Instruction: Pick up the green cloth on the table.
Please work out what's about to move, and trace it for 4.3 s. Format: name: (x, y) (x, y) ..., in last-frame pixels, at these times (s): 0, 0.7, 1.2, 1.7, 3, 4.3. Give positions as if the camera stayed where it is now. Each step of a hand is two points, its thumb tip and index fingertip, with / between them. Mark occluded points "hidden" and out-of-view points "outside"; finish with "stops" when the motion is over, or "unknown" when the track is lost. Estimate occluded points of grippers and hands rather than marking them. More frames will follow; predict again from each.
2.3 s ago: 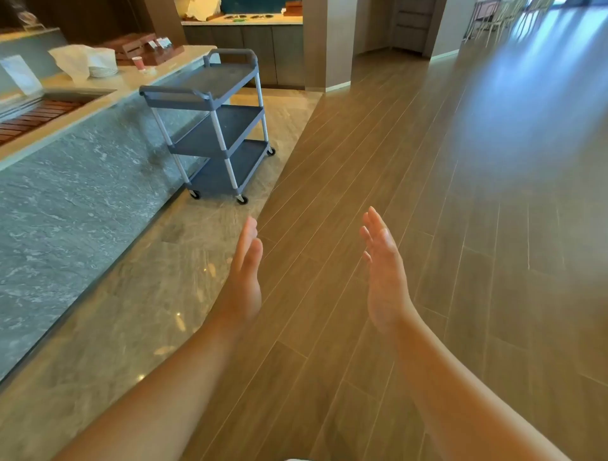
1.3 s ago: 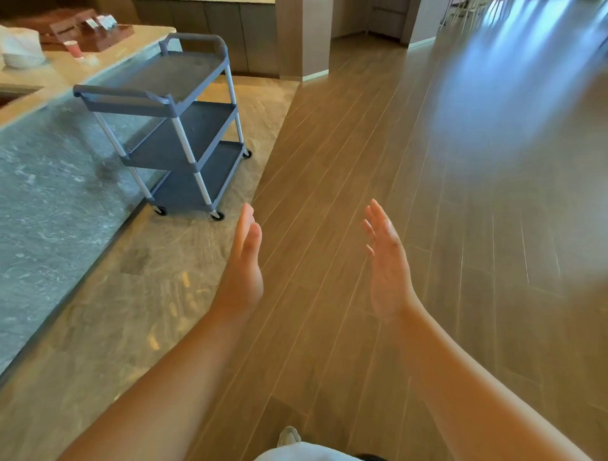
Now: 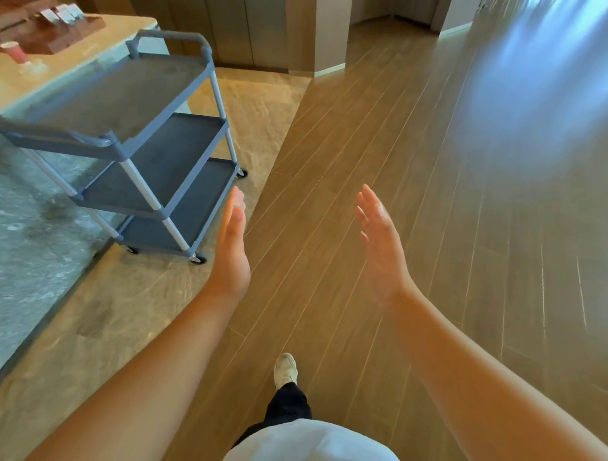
left hand: (237, 205)/(238, 186) (228, 94)/(233, 99) (273, 50)/(271, 59) (287, 27)/(281, 38) outside outside
right hand: (370, 204)/(358, 180) (313, 79)/(312, 76) (346, 37)/(340, 41) (344, 16)/(337, 18) outside outside

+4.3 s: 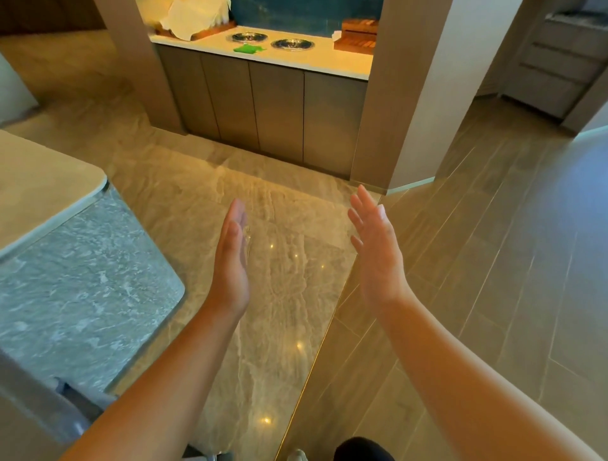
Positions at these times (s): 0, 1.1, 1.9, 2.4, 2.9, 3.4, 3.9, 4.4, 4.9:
left hand: (241, 220)/(239, 196) (263, 89)/(249, 103) (223, 44)/(220, 61) (234, 33)/(230, 47) (247, 9)/(238, 24) (227, 2)/(223, 14) outside/(217, 4) outside/(227, 1) outside/(233, 12)
right hand: (374, 205)/(354, 182) (326, 83)/(316, 84) (267, 45)/(264, 50) (273, 30)/(270, 34) (277, 16)/(273, 19) (255, 0)/(252, 4) outside/(242, 4) outside/(248, 2) (249, 4)/(250, 9)

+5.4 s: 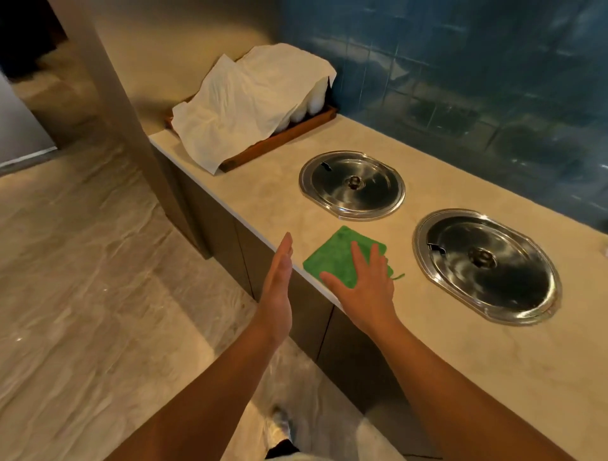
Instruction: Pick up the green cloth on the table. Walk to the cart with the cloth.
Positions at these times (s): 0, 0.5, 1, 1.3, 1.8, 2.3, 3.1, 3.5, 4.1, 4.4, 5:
green cloth: (344, 257) (348, 258) (347, 266) (332, 259) (248, 277) (210, 335) outside outside hidden hidden hidden
left hand: (291, 253)/(290, 232) (289, 219)/(286, 214) (300, 227)/(294, 225) (282, 216)/(276, 217) (213, 233)/(212, 232) (157, 293)/(139, 299) outside unknown
right hand: (322, 271)/(356, 240) (303, 280)/(328, 239) (316, 284)/(323, 254) (305, 247)/(309, 231) (249, 263)/(239, 230) (212, 329)/(172, 299) outside unknown

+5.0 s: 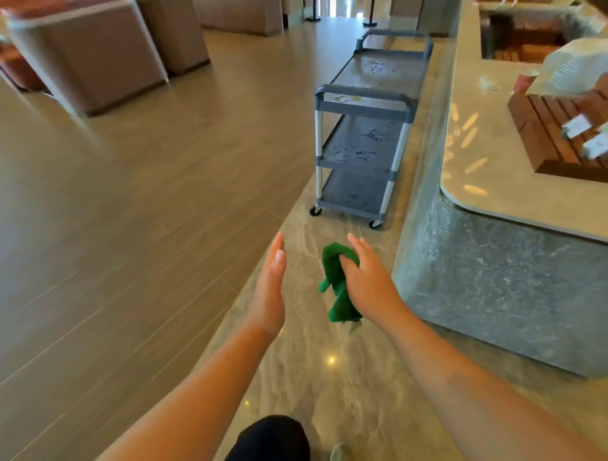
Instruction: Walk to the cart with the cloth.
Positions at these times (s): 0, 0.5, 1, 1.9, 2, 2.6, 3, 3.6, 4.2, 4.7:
green cloth: (338, 283) (288, 212) (249, 168) (253, 113) (253, 112) (239, 89) (244, 83) (263, 54) (277, 39) (302, 35)
left hand: (283, 250)/(284, 231) (237, 168)/(246, 169) (199, 121)/(212, 133) (226, 63)/(228, 77) (226, 62)/(228, 75) (208, 47)/(215, 59) (221, 46)/(225, 56) (240, 22)/(249, 32) (264, 14)/(274, 25) (295, 5)/(305, 18)
right hand: (343, 253)/(346, 230) (289, 186)/(294, 174) (250, 144)/(257, 140) (253, 96)/(257, 94) (252, 95)/(256, 93) (241, 75)/(246, 75) (246, 69)/(251, 70) (265, 43)/(270, 44) (283, 30)/(287, 31) (308, 27)/(313, 28)

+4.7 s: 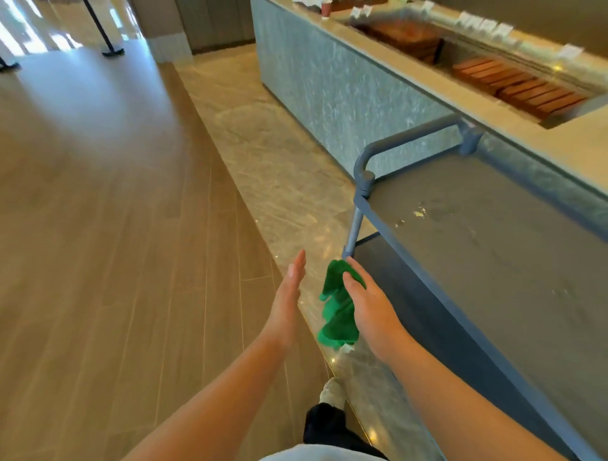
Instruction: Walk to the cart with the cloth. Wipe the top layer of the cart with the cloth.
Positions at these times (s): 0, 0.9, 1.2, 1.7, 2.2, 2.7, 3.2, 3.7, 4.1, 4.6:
green cloth: (339, 304) (409, 209) (431, 198) (456, 204) (446, 221) (449, 220) (450, 222) (444, 218) (444, 184) (434, 183)
left hand: (301, 262)/(309, 246) (408, 203)/(412, 198) (418, 189)/(415, 192) (455, 183)/(448, 187) (447, 199)/(452, 189) (432, 212)/(430, 197) (424, 181)/(422, 162) (430, 165)/(409, 152) (428, 157)/(408, 153) (426, 150)/(409, 153)
right hand: (346, 272)/(345, 254) (428, 178)/(421, 179) (456, 180)/(451, 173) (498, 215)/(495, 207) (467, 219)/(480, 212) (427, 222)/(460, 223) (412, 197)/(439, 200) (404, 201)/(415, 202) (415, 168)/(427, 166) (384, 174)/(388, 172)

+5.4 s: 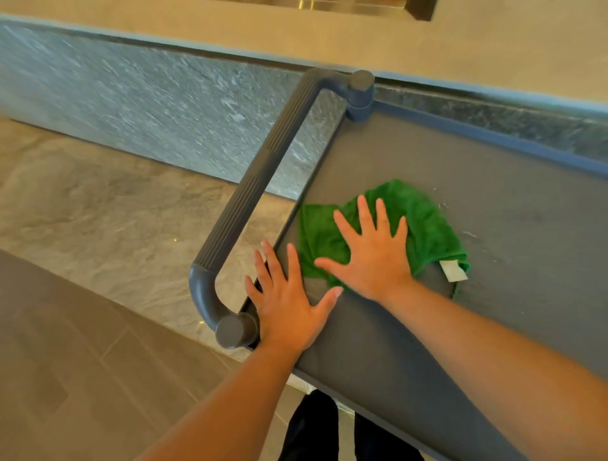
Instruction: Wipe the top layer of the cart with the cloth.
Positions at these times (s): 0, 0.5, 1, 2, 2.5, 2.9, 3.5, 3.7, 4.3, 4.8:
green cloth: (380, 233) (381, 215) (374, 202) (417, 295) (447, 167) (415, 229) (429, 288) (426, 211) (382, 137) (423, 166)
left hand: (338, 284)/(288, 246) (324, 282)/(285, 262) (326, 282)/(284, 258) (374, 321)/(336, 260) (386, 305)/(349, 253) (383, 287)/(336, 236) (385, 297)/(343, 250) (388, 303)/(343, 255) (383, 304)/(343, 253) (379, 286)/(333, 236)
right hand: (317, 257)/(338, 212) (339, 220)/(343, 182) (317, 225)/(331, 186) (368, 290)/(405, 247) (397, 159)/(436, 134) (367, 262)/(384, 216) (370, 289)/(404, 239) (372, 206)/(408, 163) (316, 146)/(348, 103) (373, 197)/(407, 152)

